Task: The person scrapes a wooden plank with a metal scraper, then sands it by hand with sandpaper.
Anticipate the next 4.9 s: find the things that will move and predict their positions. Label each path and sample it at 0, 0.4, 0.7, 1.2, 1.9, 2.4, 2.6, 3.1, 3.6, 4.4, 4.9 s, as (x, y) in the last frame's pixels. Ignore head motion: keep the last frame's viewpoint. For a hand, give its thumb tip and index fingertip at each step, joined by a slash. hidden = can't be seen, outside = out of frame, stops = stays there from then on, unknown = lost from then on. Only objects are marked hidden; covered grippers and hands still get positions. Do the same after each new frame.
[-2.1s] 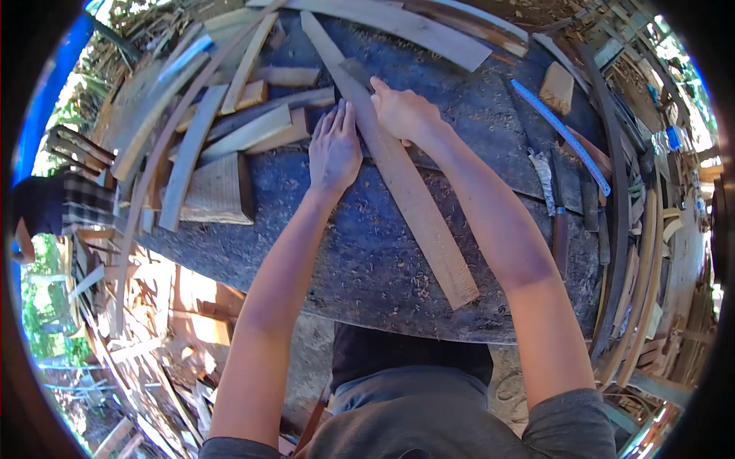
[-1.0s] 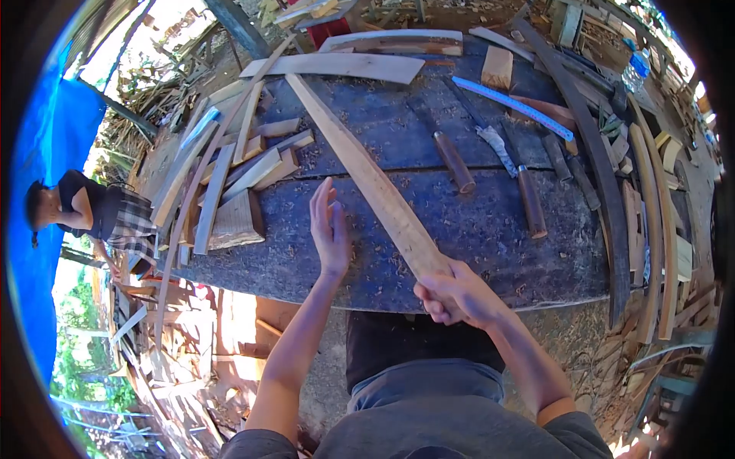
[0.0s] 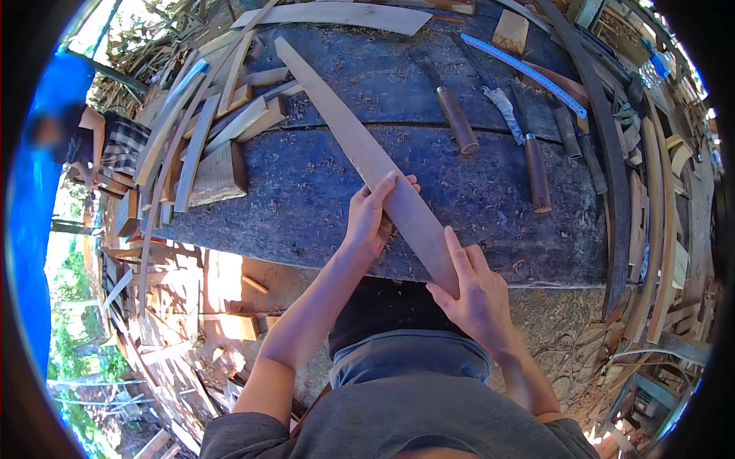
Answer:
long tapered wooden plank: (373, 166) (380, 164) (402, 173) (415, 190) (431, 196) (418, 182) (407, 172) (397, 190) (407, 174) (432, 183) (420, 170)
dark folded sandpaper: (567, 131) (567, 131) (567, 131) (567, 131) (567, 131) (575, 135) (573, 185) (567, 186) (567, 179) (567, 185) (567, 185)
dark rolled sandpaper: (593, 164) (593, 164) (593, 164) (593, 164) (593, 164) (593, 164) (593, 164) (593, 164) (593, 164) (582, 152) (489, 188)
left hand: (389, 172)/(398, 173) (369, 155)/(392, 159) (388, 171)/(418, 185) (413, 193)/(441, 207) (436, 225)/(447, 185) (401, 190)/(410, 143) (391, 185)/(409, 147) (381, 200)/(417, 171) (386, 182)/(429, 151) (435, 191)/(457, 169) (473, 180)/(480, 167)
right hand: (434, 289)/(453, 228) (448, 291)/(468, 233) (491, 296)/(507, 247) (526, 298)/(535, 248) (562, 256)/(569, 224) (582, 144)/(581, 133) (586, 202)/(590, 186) (571, 207)/(580, 194) (566, 177)/(572, 159) (582, 171)/(592, 146) (487, 205)/(497, 170)

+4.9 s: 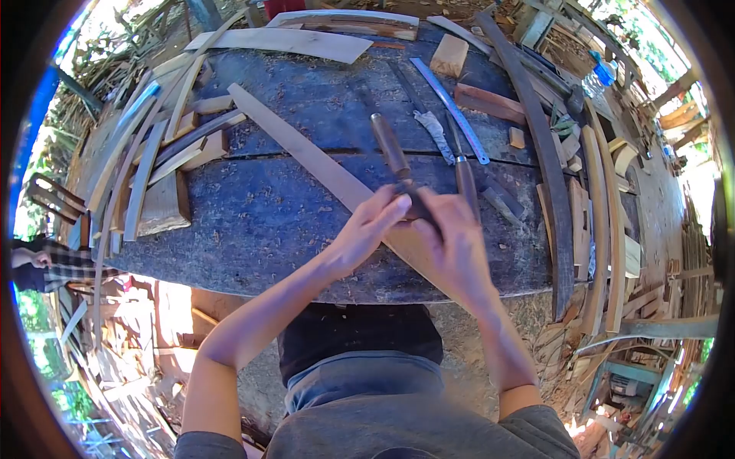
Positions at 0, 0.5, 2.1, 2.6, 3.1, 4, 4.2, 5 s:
long tapered wooden plank: (358, 200) (358, 200) (358, 200) (358, 200) (364, 204) (357, 203) (362, 206) (270, 178)
chisel with brown handle and metal collar: (463, 168) (463, 167) (462, 168) (523, 168) (497, 132) stops
dark folded sandpaper: (503, 201) (503, 201) (503, 201) (503, 201) (497, 195) (487, 185) (490, 193) (525, 187)
dark rolled sandpaper: (419, 209) (198, 238) hidden hidden hidden hidden hidden hidden
left hand: (403, 203)/(410, 189) (186, 192)/(197, 183) (72, 253)/(77, 242) (266, 185)/(276, 157) (365, 237)/(382, 195) (368, 235)/(382, 193) (366, 229)/(394, 196) (258, 211)/(249, 164)
right hand: (418, 226)/(425, 191) (455, 213)/(456, 185) (460, 211)/(455, 188) (515, 204)/(517, 186) (474, 198)/(482, 181) (496, 191)/(499, 171) (492, 204)/(495, 184) (518, 188)/(524, 179)

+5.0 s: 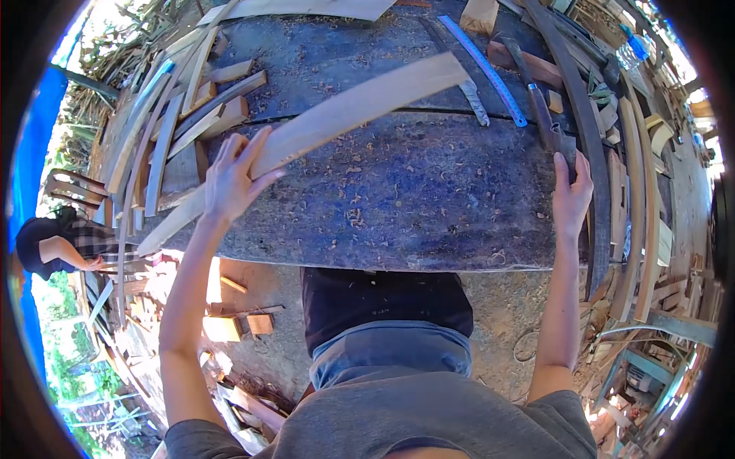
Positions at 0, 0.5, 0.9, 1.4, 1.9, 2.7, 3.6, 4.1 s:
long tapered wooden plank: (293, 140) (292, 176) (296, 173) (326, 140) (312, 153) (318, 153) (321, 151) (323, 149)
knife with white-wrapped handle: (472, 96) (472, 96) (466, 83) (569, 101) (553, 99) stops
dark folded sandpaper: (566, 154) (474, 131) (470, 104) (542, 111) (443, 71) (390, 95) (448, 68) (449, 66)
left hand: (281, 175)/(269, 126) (282, 207)/(265, 168) (296, 197)/(280, 159) (336, 157)/(328, 116) (313, 169)/(312, 134) (317, 167)/(293, 123) unknown
right hand: (558, 154)/(564, 145) (471, 137)/(474, 115) (472, 114)/(473, 96) (540, 112)/(547, 101) (450, 76)/(453, 69) (399, 104)/(399, 103) (434, 70)/(433, 74) (443, 67)/(442, 66)

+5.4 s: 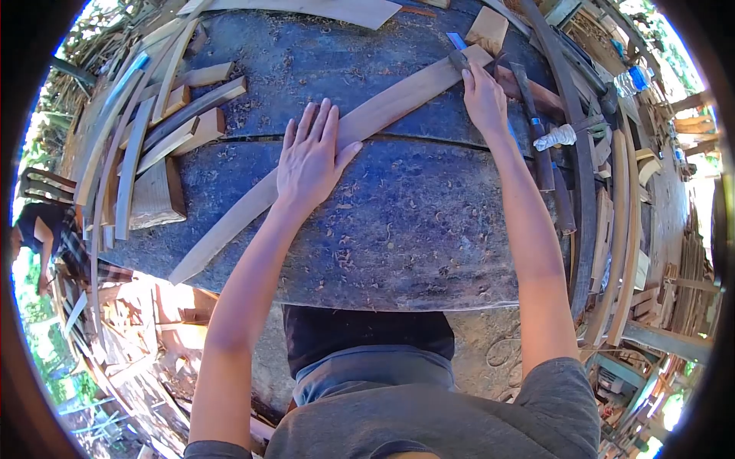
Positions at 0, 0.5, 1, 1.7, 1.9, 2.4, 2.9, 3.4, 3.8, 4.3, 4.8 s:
long tapered wooden plank: (327, 140) (321, 148) (326, 147) (340, 136) (328, 145) (305, 161) (303, 163) (288, 177) (306, 163) (309, 163) (324, 153)
dark folded sandpaper: (459, 63) (389, 105) (429, 82) (300, 152) (432, 75) (308, 150) (240, 211) (390, 101) (186, 264) (382, 106) (341, 117)
left hand: (357, 147)/(334, 105) (272, 200)/(259, 163) (272, 200)/(257, 164) (272, 201)/(255, 163) (269, 203)/(254, 164) (258, 215)/(228, 177) (193, 257)/(175, 229) (177, 278)/(162, 251) (153, 292)/(149, 259) (186, 264)/(173, 243) (222, 244)/(200, 218)
right hand: (464, 71)/(469, 65) (396, 104)/(395, 107) (429, 83)/(425, 83) (330, 151)/(325, 148) (419, 77)/(413, 81) (322, 157)/(319, 143) (254, 216)/(252, 206) (376, 113)/(375, 104) (194, 288)/(189, 278) (376, 112)/(372, 99) (348, 117)/(348, 119)

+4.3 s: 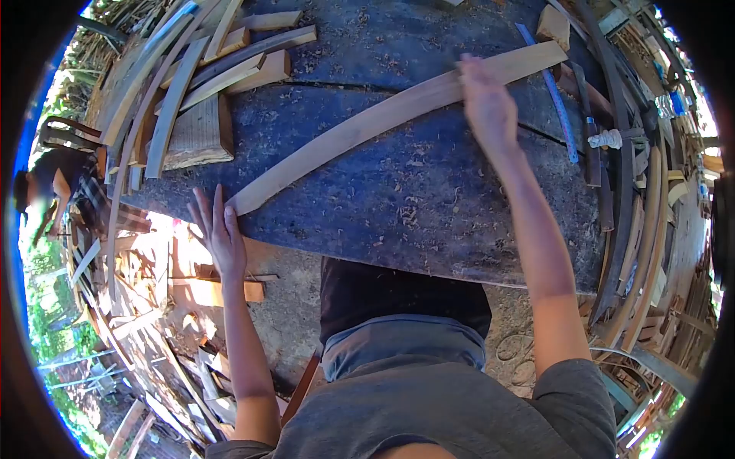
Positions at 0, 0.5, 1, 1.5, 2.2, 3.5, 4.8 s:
long tapered wooden plank: (379, 118) (394, 111) (405, 106) (387, 111) (378, 121) (389, 119) (397, 114)
dark folded sandpaper: (462, 76) (424, 76) (327, 144) (518, 50) (501, 63) (417, 91) (504, 67)
left hand: (226, 208)/(214, 184) (273, 189)/(251, 158) (275, 189)/(251, 156) (287, 173)/(265, 141) (323, 159)/(318, 124) (350, 145)/(335, 116) (350, 146)/(337, 119)
right hand: (456, 80)/(452, 68) (432, 78)/(429, 80) (354, 144)/(348, 133) (514, 54)/(517, 45) (499, 62)/(496, 58) (444, 105)/(440, 93) (512, 76)/(515, 74)

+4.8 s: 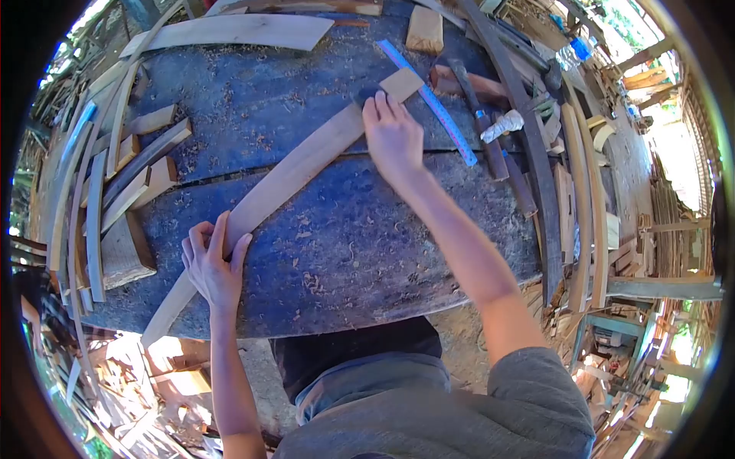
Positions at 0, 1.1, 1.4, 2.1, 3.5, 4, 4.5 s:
long tapered wooden plank: (281, 184) (266, 197) (267, 196) (273, 185) (258, 187) (255, 183) (258, 179)
dark folded sandpaper: (370, 98) (285, 169) (363, 102) (247, 220) (396, 52) (268, 148) (255, 171)
left hand: (243, 236)/(223, 215) (245, 239)/(223, 217) (246, 237)/(223, 216) (245, 238)/(223, 216) (229, 229)/(224, 211) (233, 219)/(214, 214) (232, 216)/(212, 217)
right hand: (380, 105)/(384, 100) (315, 176)/(308, 166) (366, 114)/(365, 104) (282, 206)/(276, 199) (393, 69)/(391, 52) (284, 160)/(276, 145) (294, 152)/(295, 146)

